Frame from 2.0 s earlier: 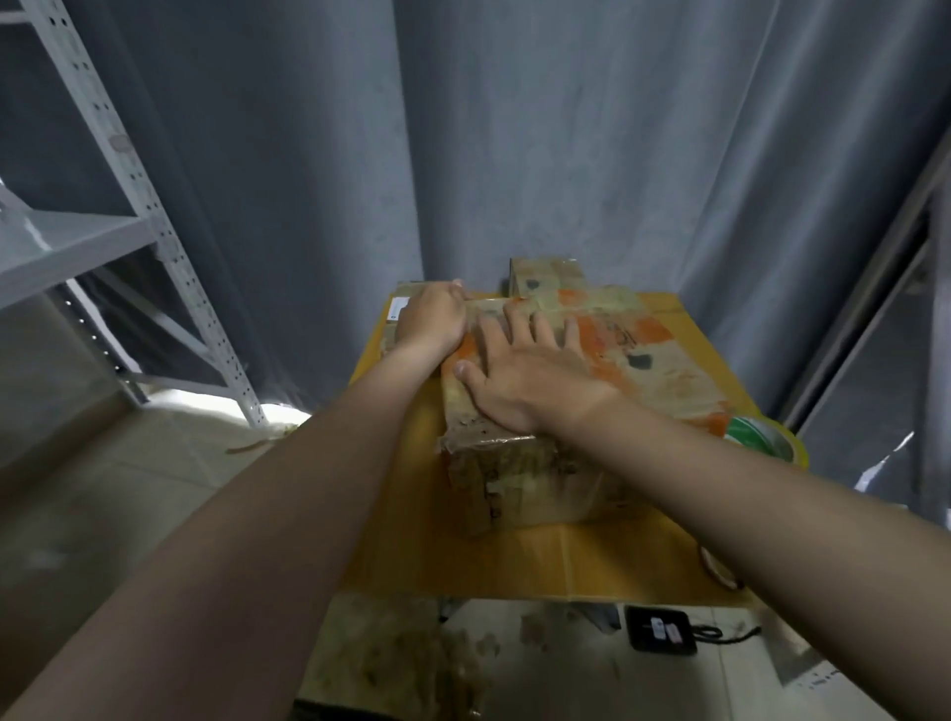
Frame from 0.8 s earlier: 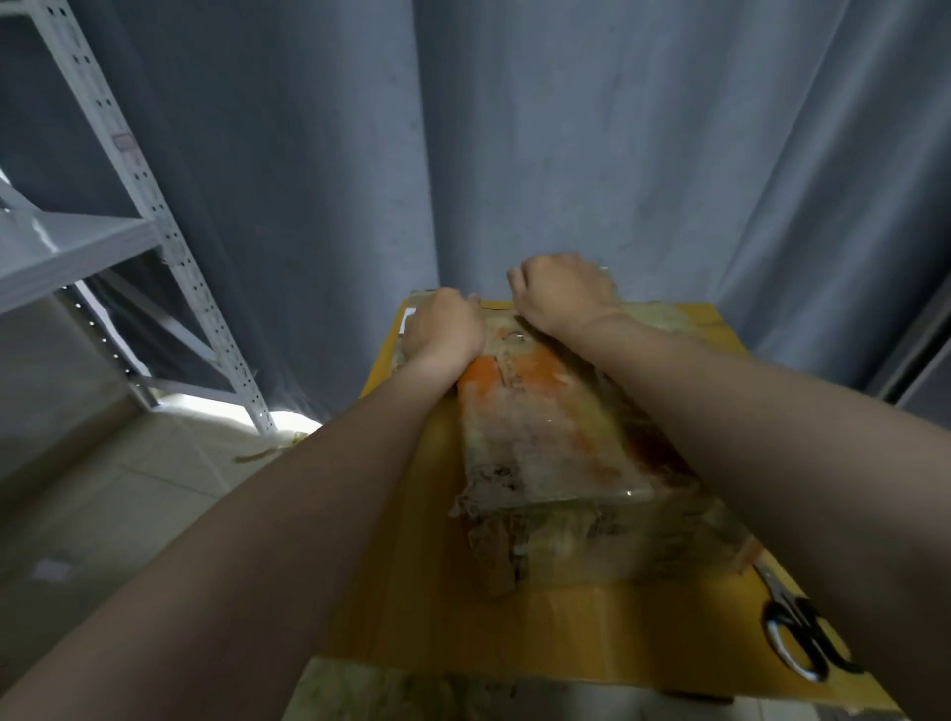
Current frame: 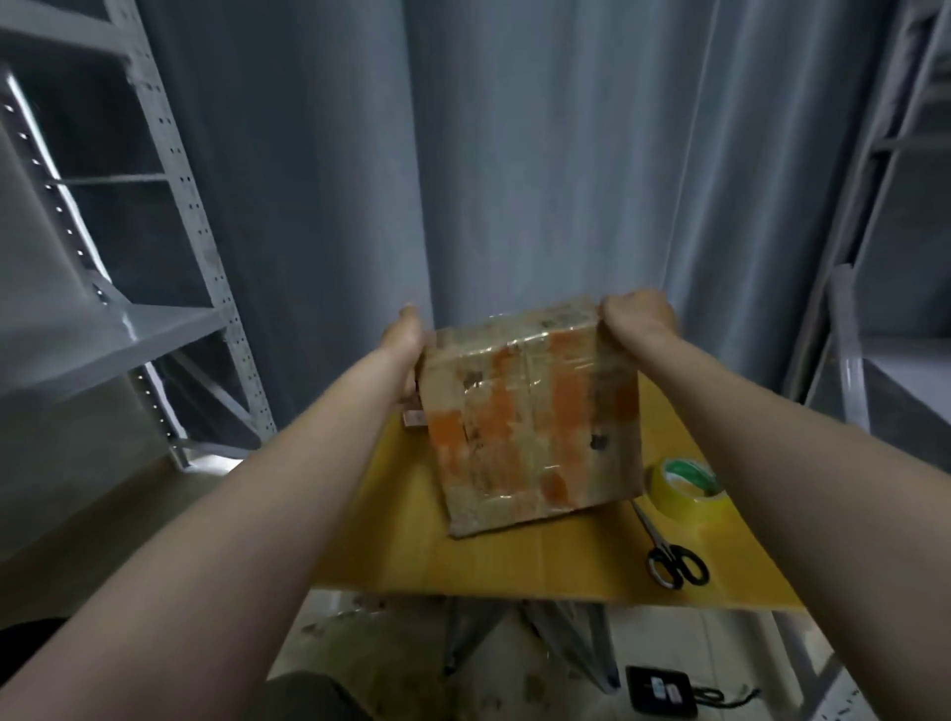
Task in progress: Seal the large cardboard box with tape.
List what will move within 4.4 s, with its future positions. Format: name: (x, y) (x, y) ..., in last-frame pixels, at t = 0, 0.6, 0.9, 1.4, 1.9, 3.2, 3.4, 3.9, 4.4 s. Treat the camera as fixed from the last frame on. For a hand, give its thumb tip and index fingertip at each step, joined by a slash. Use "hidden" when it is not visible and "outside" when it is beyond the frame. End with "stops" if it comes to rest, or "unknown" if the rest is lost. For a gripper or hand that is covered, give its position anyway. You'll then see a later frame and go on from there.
large cardboard box with orange patches: (532, 419) (531, 440) (527, 434) (528, 430) (519, 429) (544, 500) (543, 512) (549, 490) (546, 484)
left hand: (410, 307)/(442, 340) (441, 346)/(428, 361) (441, 349)/(427, 352) (441, 336)/(437, 339) (438, 340)/(437, 341) (444, 409)/(442, 408) (456, 448)/(460, 447) (443, 406)/(455, 410) (446, 384)/(457, 393)
right hand: (606, 300)/(618, 312) (466, 319)/(495, 306) (455, 344)/(480, 323) (475, 330)/(482, 322) (470, 324)/(477, 319) (614, 435)/(629, 449) (602, 494)/(622, 496) (450, 444)/(470, 413) (470, 415)/(487, 398)

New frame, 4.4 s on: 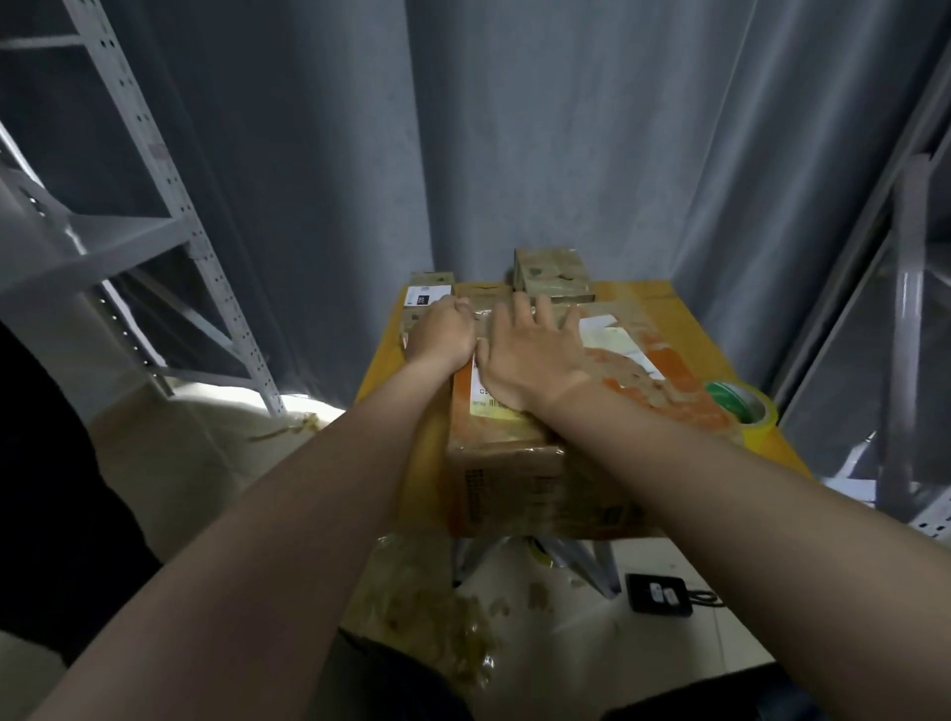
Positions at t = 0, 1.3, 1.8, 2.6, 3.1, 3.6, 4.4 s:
large cardboard box with orange patches: (576, 413) (573, 419) (560, 357) (558, 370) (557, 372) (543, 378) (553, 328)
left hand: (456, 301)/(467, 313) (470, 296)/(446, 320) (437, 213)/(416, 225) (435, 273)/(433, 287) (431, 212)/(438, 262) (435, 258)/(430, 258) (418, 207)/(441, 257)
right hand: (489, 337)/(506, 317) (600, 307)/(607, 314) (640, 194)/(649, 221) (430, 246)/(455, 227) (463, 254)/(481, 245) (466, 248)/(475, 251) (667, 183)/(706, 214)

